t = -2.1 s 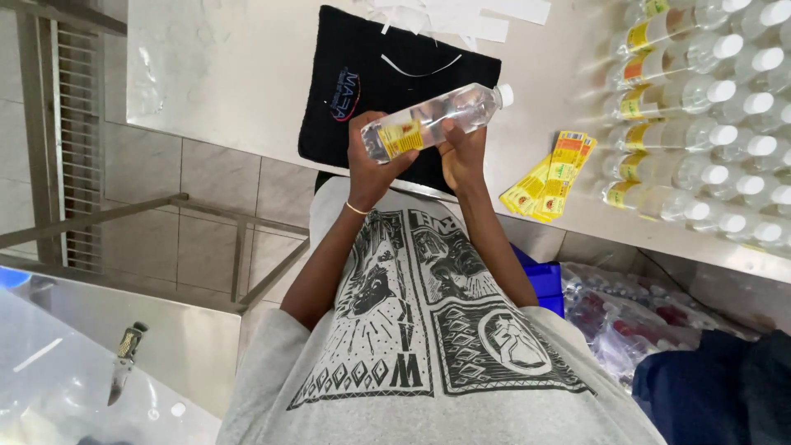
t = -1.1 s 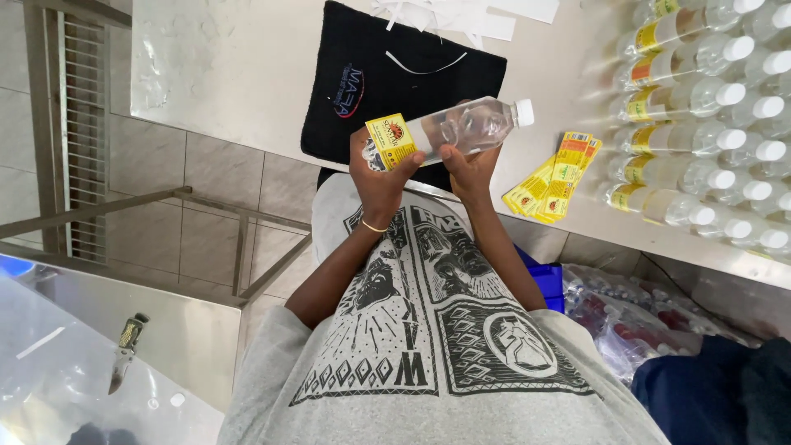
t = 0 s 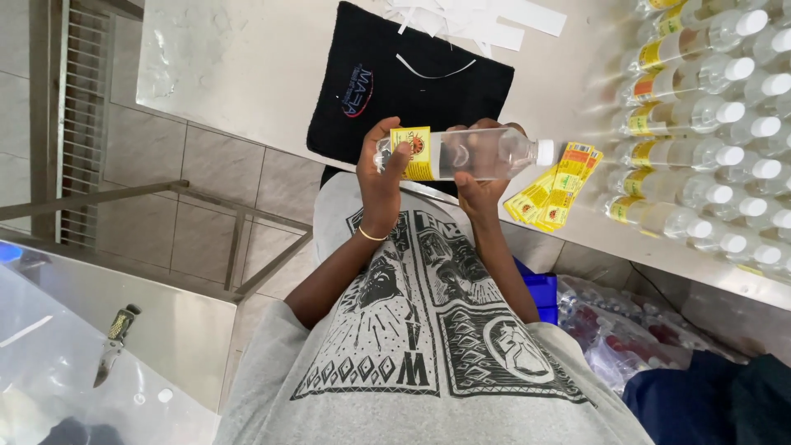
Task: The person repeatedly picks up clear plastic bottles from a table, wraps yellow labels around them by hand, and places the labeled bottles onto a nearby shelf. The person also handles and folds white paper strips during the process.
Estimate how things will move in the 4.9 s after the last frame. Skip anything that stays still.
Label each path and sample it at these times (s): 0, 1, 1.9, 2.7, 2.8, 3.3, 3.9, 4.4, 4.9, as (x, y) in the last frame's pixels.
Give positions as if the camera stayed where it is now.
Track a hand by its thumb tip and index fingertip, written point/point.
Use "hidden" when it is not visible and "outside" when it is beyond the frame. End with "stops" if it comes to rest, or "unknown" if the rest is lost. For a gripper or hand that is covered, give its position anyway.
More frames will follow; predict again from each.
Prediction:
clear plastic bottle with yellow label: (460, 153) (447, 177) (439, 156) (449, 207) (455, 213) (508, 121) outside outside outside
left hand: (402, 142)/(393, 122) (404, 142)/(401, 128) (366, 157)/(338, 121) (454, 263)/(474, 184) (460, 268)/(488, 194) (296, 211)/(314, 169) (317, 106)/(319, 89) outside unknown
right hand: (451, 175)/(501, 130) (431, 204)/(482, 155) (464, 184)/(486, 140) (493, 190)/(455, 183) (489, 189)/(460, 187) (533, 126)/(529, 122) outside outside (454, 166)/(476, 147)

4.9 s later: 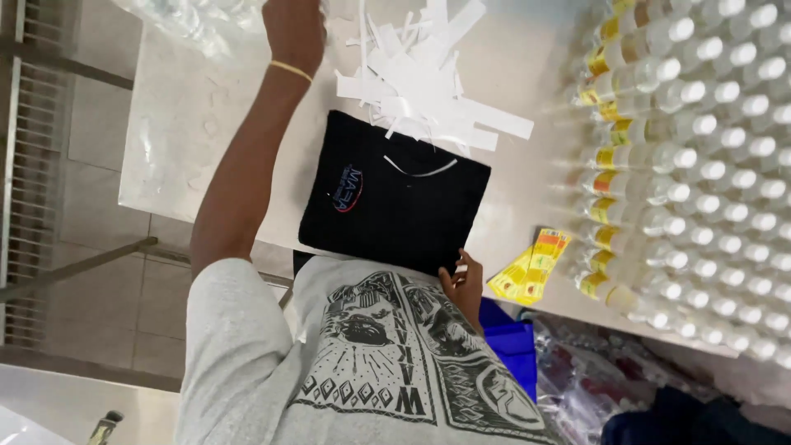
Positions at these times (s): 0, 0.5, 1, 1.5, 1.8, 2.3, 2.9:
clear plastic bottle with white cap: hidden hidden (474, 243) (461, 243) (424, 233) (354, 215) (453, 241)
right hand: (446, 268)/(465, 249) (508, 299)/(523, 287) (476, 298)/(501, 278) (440, 237)/(474, 220) (373, 260)/(389, 234) (313, 213)/(315, 196) (421, 249)/(453, 232)

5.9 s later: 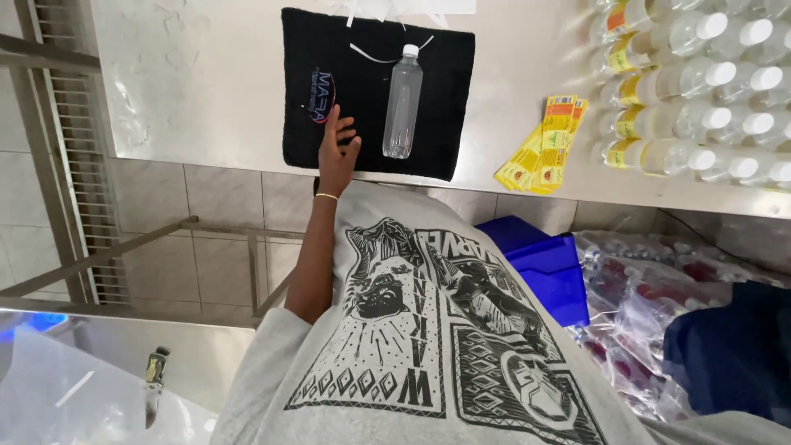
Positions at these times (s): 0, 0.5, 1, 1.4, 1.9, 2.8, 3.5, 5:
yellow bottle label: hidden hidden hidden hidden (562, 139) (381, 121) (358, 102) (301, 152)
wide white backing paper: hidden hidden hidden hidden hidden hidden (409, 167) outside
left hand: (357, 136)/(335, 106) (350, 142)/(325, 110) (361, 142)/(345, 113) (358, 141)/(352, 121) (370, 146)/(372, 133) (413, 154)/(410, 149) (409, 157)/(396, 141) (313, 179)/(313, 178)
right hand: outside (688, 220)/(689, 203) (644, 189)/(636, 175) (583, 158)/(577, 163) (561, 153)/(565, 163) (411, 153)/(439, 124) (398, 163)/(402, 146) outside

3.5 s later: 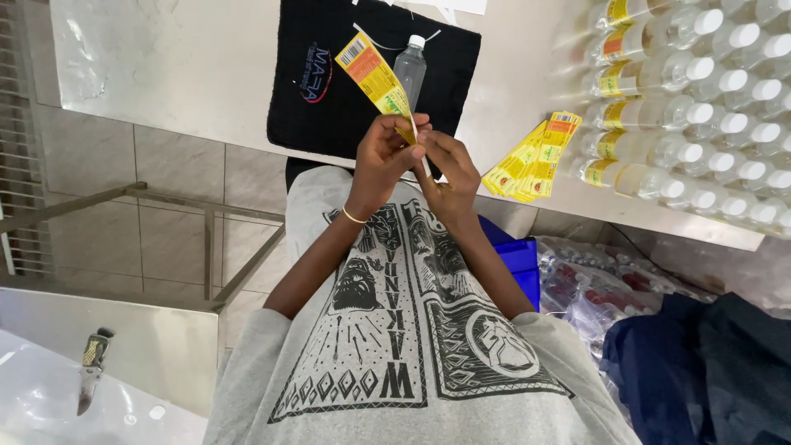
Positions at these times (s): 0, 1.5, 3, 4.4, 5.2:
clear plastic bottle with white cap: (409, 77) (409, 77) (409, 77) (405, 94) (408, 84)
yellow bottle label: (381, 84) (309, 128) (474, 103) (452, 145) (420, 114)
wide white backing paper: (424, 158) outside hidden hidden hidden
thin white paper strip: hidden hidden (444, 116) (253, 27) (253, 27)
left hand: (426, 148)/(412, 129) (320, 158)/(318, 158) (426, 110)/(424, 109) (397, 104)/(399, 62) (403, 113)/(401, 113)
right hand: (413, 152)/(421, 136) outside (460, 158)/(453, 163) (454, 166)/(450, 173) (451, 145)/(449, 136)

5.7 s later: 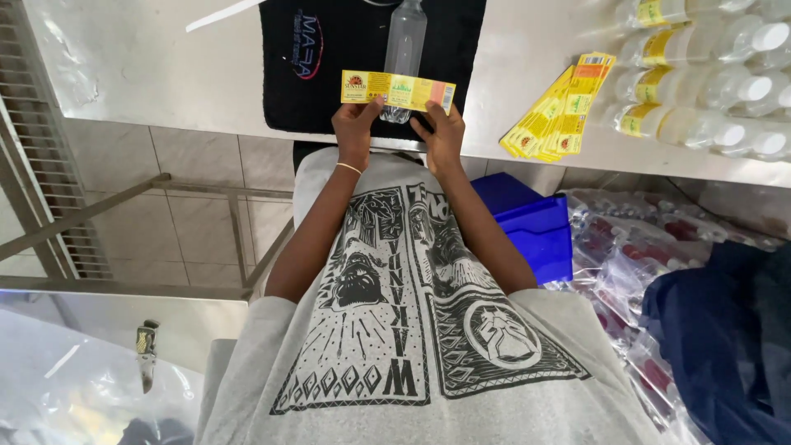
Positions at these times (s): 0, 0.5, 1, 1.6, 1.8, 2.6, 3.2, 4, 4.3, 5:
clear plastic bottle with white cap: (403, 56) (403, 56) (403, 56) (403, 56) (403, 56) (403, 56) (403, 56) (417, 68) (428, 79) (426, 100)
yellow bottle label: (398, 91) (400, 92) (399, 93) (399, 94) (398, 94) (386, 88) (398, 88) (387, 89) (391, 97) (384, 110)
left hand: (387, 93)/(382, 96) (388, 92)/(383, 95) (389, 93)/(384, 95) (389, 92)/(384, 96) (389, 92)/(384, 94) (389, 93)/(383, 95) (390, 95)/(386, 91) (399, 100)/(375, 72) (383, 85)/(382, 78) (399, 116)/(383, 94)
right hand: (428, 100)/(429, 93) (427, 100)/(428, 94) (427, 98)/(429, 98) (426, 99)/(428, 99) (426, 99)/(428, 99) (415, 89)/(413, 90) (411, 106)/(402, 115) (415, 48)/(428, 31) (429, 61)/(445, 33) (423, 102)/(451, 48)

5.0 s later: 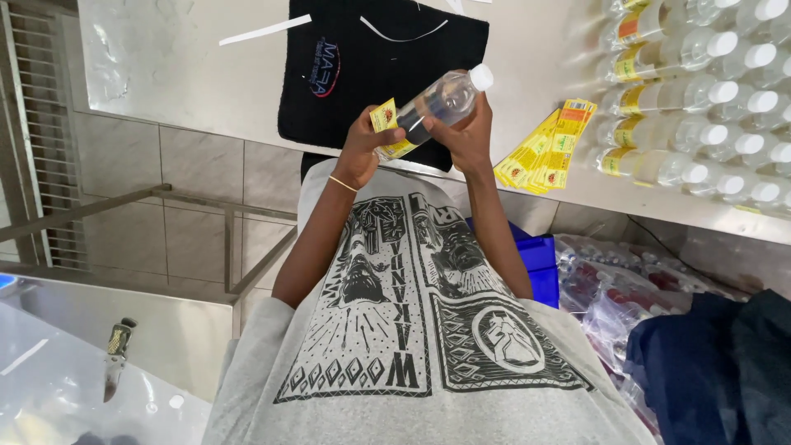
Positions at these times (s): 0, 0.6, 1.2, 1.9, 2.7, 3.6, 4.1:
clear plastic bottle with white cap: (429, 114) (436, 116) (447, 152) (456, 145) (419, 134) (455, 177) (552, 53)
yellow bottle label: (389, 126) (394, 127) (400, 160) (419, 170) (381, 114) (440, 177) (521, 50)
left hand: (402, 133)/(389, 115) (358, 106)/(391, 100) (391, 168)/(402, 135) (407, 152)/(421, 138) (339, 120)/(363, 126) (423, 222)/(424, 132) (39, 222)/(39, 166)
right hand: (425, 119)/(453, 77) (445, 128)/(470, 79) (449, 182)/(465, 123) (451, 174)/(462, 107) (409, 169)/(452, 126) (491, 212)/(496, 156) (531, 65)/(583, 33)

